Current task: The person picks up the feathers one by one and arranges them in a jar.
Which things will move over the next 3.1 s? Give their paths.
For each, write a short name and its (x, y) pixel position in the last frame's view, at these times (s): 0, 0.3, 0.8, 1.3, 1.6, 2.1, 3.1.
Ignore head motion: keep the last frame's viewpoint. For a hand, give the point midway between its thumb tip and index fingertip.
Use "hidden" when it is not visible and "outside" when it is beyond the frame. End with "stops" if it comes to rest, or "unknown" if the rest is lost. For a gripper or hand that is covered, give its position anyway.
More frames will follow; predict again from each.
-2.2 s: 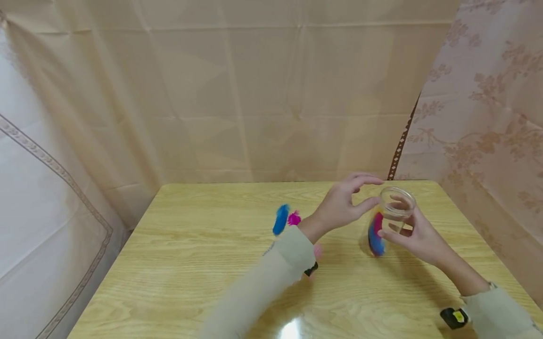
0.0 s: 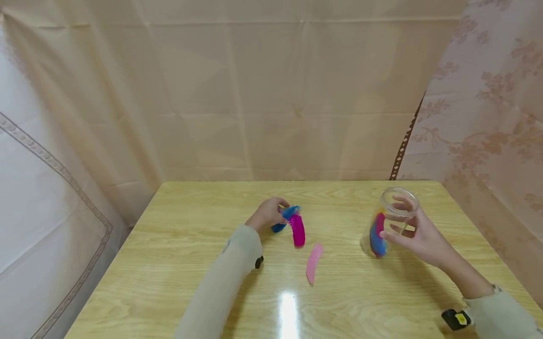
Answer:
light blue feather: (285, 218) (286, 215) (288, 217) (288, 214) (286, 212) (293, 206) (301, 202)
left hand: (289, 215) (288, 217) (287, 220) (287, 216) (286, 213) (294, 206) (302, 204)

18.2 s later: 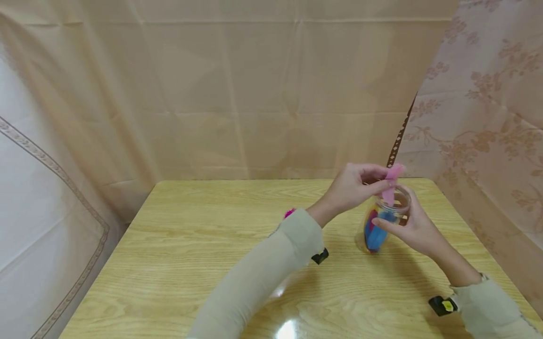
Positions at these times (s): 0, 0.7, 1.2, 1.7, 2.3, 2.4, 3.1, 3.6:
light pink feather: (390, 184) (391, 186) (390, 188) (381, 205) (371, 232) stops
left hand: (395, 182) (397, 183) (395, 186) (398, 190) (395, 192) (394, 192) (346, 188) (308, 196)

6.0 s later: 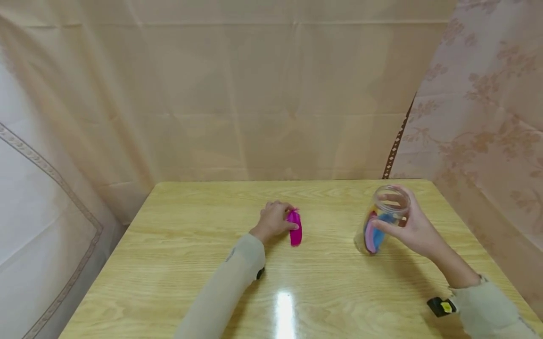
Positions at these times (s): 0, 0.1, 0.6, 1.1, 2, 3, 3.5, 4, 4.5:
magenta feather: (295, 228) (295, 228) (296, 228) (295, 228) (294, 228) (301, 215) (309, 197) (332, 192) (339, 191)
left hand: (297, 218) (297, 218) (298, 218) (298, 219) (296, 218) (305, 208) (314, 190) (337, 185) (344, 186)

